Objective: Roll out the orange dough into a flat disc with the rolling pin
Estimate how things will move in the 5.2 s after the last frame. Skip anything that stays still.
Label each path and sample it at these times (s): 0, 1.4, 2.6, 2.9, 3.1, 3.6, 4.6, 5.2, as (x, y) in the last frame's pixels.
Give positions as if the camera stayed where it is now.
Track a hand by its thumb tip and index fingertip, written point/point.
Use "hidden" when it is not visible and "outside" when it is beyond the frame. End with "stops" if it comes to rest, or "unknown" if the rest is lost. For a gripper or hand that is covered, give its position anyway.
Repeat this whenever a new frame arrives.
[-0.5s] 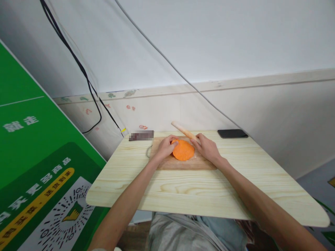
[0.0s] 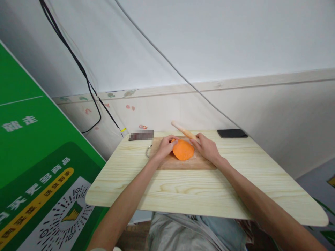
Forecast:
orange dough disc: (183, 150) (183, 149) (178, 136) (177, 134) (176, 134) (176, 134) (182, 150) (182, 150)
left hand: (176, 141)/(179, 140) (175, 147)/(180, 147) (170, 139)/(170, 140) (169, 140)/(169, 141) (169, 139)/(168, 140) (169, 136)/(170, 137) (177, 141)/(180, 140) (178, 140)/(181, 140)

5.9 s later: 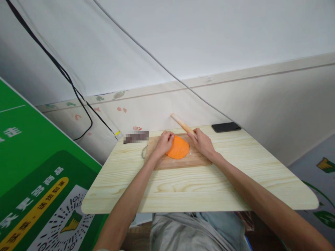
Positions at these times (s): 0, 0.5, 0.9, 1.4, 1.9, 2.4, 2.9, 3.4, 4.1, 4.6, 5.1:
orange dough disc: (177, 147) (175, 147) (178, 138) (179, 146) (177, 147) (176, 150) stops
wooden rolling pin: (188, 130) (188, 130) (189, 130) (189, 130) (189, 130) (179, 137) (178, 143) (178, 145) (176, 155) (177, 147) (177, 144)
left hand: (172, 136)/(175, 138) (172, 134)/(172, 134) (170, 132)/(168, 131) (173, 140)/(172, 135) (167, 140)/(168, 141) (158, 131)/(160, 134) (162, 137)/(165, 134) (165, 142)/(167, 138) (161, 157)/(164, 146) (166, 144)/(167, 139) (173, 152)/(173, 138)
right hand: (190, 134)/(192, 134) (190, 134)/(192, 134) (190, 134)/(192, 134) (190, 133)/(192, 134) (190, 133)/(192, 134) (184, 141)/(184, 137) (185, 139)/(185, 142) (186, 141)/(185, 138) (188, 162)/(184, 146) (183, 144)/(185, 134) (179, 151)/(172, 143)

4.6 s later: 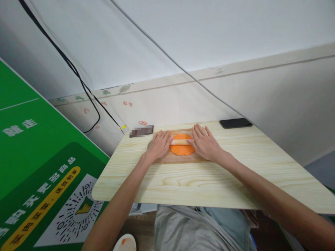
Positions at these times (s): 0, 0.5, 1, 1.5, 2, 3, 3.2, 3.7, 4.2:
left hand: (171, 139)/(172, 134) (178, 148)/(178, 134) (179, 154)/(180, 138) stops
right hand: (189, 139)/(190, 130) (184, 146)/(178, 138) (183, 151)/(176, 141) (182, 152)/(176, 135) (186, 150)/(177, 140) (186, 154)/(184, 154) stops

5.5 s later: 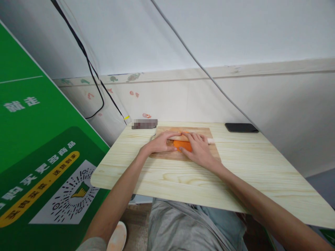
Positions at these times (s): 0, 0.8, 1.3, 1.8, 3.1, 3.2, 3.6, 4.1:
left hand: (177, 149)/(182, 135) (178, 149)/(182, 134) (180, 149)/(183, 135) (177, 146)/(181, 135) (174, 145)/(180, 134) (174, 145)/(180, 134) (172, 143)/(180, 134) (173, 142)/(179, 132)

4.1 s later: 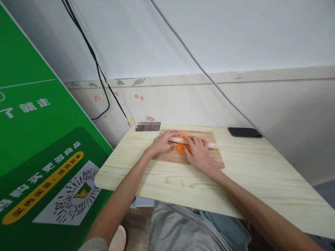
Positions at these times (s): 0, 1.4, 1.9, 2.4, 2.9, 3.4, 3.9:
left hand: (176, 145)/(181, 136) (173, 144)/(181, 135) (175, 138)/(175, 126) (177, 141)/(181, 138) stops
right hand: (185, 146)/(183, 138) (190, 147)/(182, 135) (198, 142)/(190, 131) stops

